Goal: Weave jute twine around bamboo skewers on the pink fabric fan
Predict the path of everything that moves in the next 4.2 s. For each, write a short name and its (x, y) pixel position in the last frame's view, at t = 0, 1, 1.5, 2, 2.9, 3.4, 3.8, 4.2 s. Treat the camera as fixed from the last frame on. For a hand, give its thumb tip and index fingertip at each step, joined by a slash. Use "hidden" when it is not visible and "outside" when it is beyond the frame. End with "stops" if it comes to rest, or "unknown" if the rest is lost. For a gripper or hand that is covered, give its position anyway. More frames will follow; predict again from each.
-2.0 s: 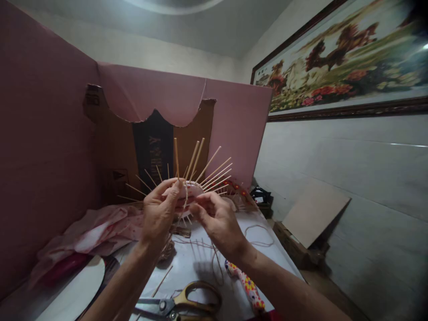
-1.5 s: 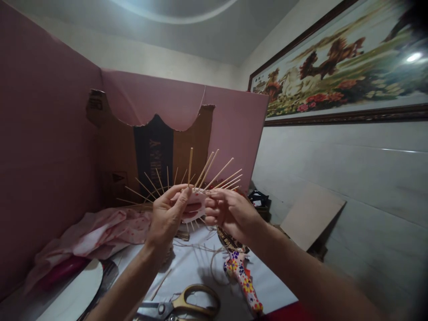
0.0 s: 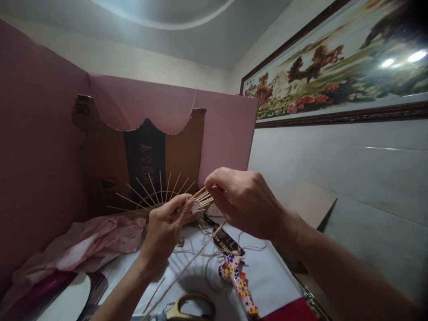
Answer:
jute twine strand: (204, 190) (192, 219) (192, 223) (199, 222) (195, 217) (196, 215) stops
left hand: (194, 205)/(194, 198) (188, 196)/(186, 197) (186, 198)/(184, 197) (180, 194)/(178, 194) (178, 194)/(181, 196) (176, 192)/(182, 190) (180, 196)/(183, 193) (183, 197)/(187, 188)
right hand: (212, 188)/(208, 193) (201, 235)/(196, 246) (201, 237)/(197, 250) (194, 223)/(201, 223) (199, 219)/(206, 223) (199, 216)/(207, 223) (201, 218)/(208, 224) (202, 215)/(212, 223)

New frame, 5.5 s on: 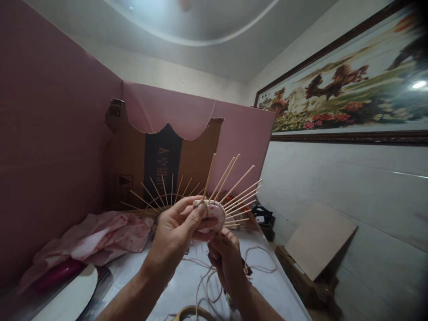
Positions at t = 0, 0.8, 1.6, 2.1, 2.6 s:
jute twine strand: (209, 218) (213, 216) (218, 218) (214, 215) (209, 217)

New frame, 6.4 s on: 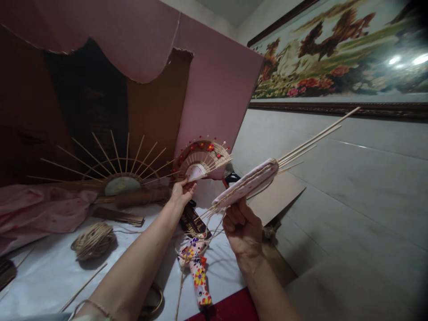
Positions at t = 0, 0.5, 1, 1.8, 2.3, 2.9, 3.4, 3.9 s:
pink fabric fan with long bamboo skewers: (250, 182) (248, 184) (272, 181) (261, 184) (250, 185) (238, 189) stops
jute twine strand: (217, 217) (213, 220) (221, 218) (215, 221) (211, 224) (206, 224) (202, 223) (200, 223)
small woven fan with pale pink center: (196, 171) (197, 178) (195, 183) (190, 188) (184, 190) (171, 194) stops
skewer fan with green center: (123, 186) (123, 186) (123, 186) (123, 186) (123, 186) (123, 189) (115, 185) (110, 177)
right hand: (241, 200)/(243, 212) (240, 200)/(242, 213) (257, 196)/(259, 213) (248, 199)/(251, 213) (239, 201)/(243, 215) (229, 205)/(236, 221) stops

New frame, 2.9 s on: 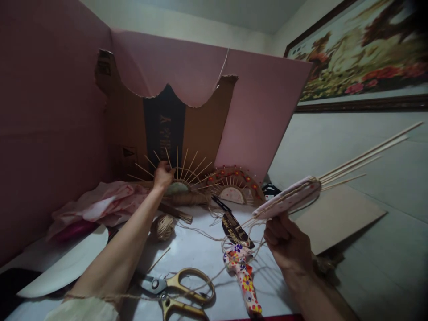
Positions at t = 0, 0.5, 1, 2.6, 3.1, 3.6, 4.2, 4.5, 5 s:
pink fabric fan with long bamboo skewers: (290, 198) (286, 199) (286, 200) (270, 200) (249, 200) (240, 210) (209, 213) (196, 209) (189, 209)
jute twine strand: (255, 227) (251, 226) (250, 225) (243, 231) (253, 204) (239, 211) (214, 212) (202, 211) (196, 211)
skewer fan with green center: (177, 188) (173, 184) (171, 178) (171, 183) (150, 191) stops
left hand: (174, 165)/(169, 162) (169, 163)/(167, 160) (157, 155)/(152, 152) (166, 162)/(163, 160) (197, 170)/(199, 158) (214, 185)/(215, 179) (183, 198)/(181, 190) (181, 206)/(177, 183) (175, 197)/(181, 195)
right hand: (280, 212)/(288, 230) (278, 212)/(285, 231) (278, 212)/(285, 232) (267, 214)/(275, 232) (255, 213)/(265, 229) (249, 221)/(254, 228) (220, 222)/(229, 225) (206, 218)/(217, 221) (198, 214)/(208, 218)

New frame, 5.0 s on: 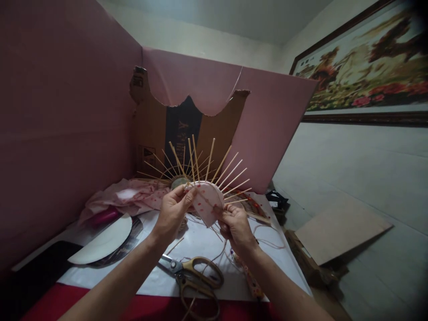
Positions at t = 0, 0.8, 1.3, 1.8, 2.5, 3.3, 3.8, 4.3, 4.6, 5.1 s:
pink fabric fan with long bamboo skewers: (207, 201) (204, 209) (192, 205) (192, 208) (200, 195) (211, 190) (217, 192) (218, 191) (221, 193) (225, 196)
jute twine strand: (211, 204) (212, 215) (217, 213) (229, 212) (208, 220) (217, 196) (215, 201) (215, 204) (219, 209) (235, 190)
left hand: (199, 189)/(201, 189) (197, 197)/(196, 194) (183, 193)/(181, 191) (186, 195)/(184, 193) (195, 180)/(192, 180) (207, 178)/(205, 179) (216, 186)/(215, 188) (220, 190)/(219, 193) (223, 193)/(224, 191) (225, 197)/(230, 186)
right hand: (214, 206)/(220, 211) (213, 214)/(217, 213) (225, 217)/(227, 224) (248, 216)/(249, 221) unknown

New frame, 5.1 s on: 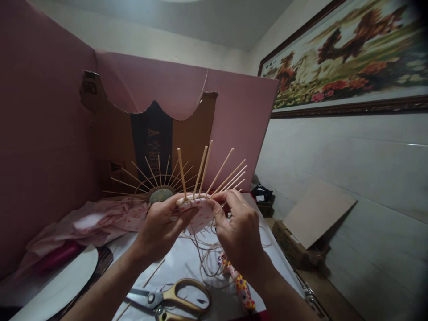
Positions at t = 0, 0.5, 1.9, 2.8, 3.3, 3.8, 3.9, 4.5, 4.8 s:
pink fabric fan with long bamboo skewers: (199, 210) (199, 211) (187, 208) (191, 215) (189, 218) (183, 212) (185, 214) (188, 215) (189, 217)
jute twine strand: (209, 201) (211, 201) (213, 199) (236, 192) (239, 182) (209, 219) (209, 222) (212, 224) (213, 225)
left hand: (198, 211)/(203, 197) (198, 211)/(203, 199) (185, 201)/(182, 188) (186, 210)/(184, 190) (184, 213)/(184, 192) (175, 192)/(169, 180) (176, 193)/(169, 182) (178, 195)/(168, 184) (178, 197)/(169, 185)
right hand: (212, 200)/(212, 204) (217, 201)/(214, 206) (220, 203)/(216, 209) (250, 191)/(251, 197) (254, 178)/(256, 188) (219, 228)/(206, 226) (220, 234)/(205, 230) (225, 242)/(212, 239) (226, 241)/(212, 237)

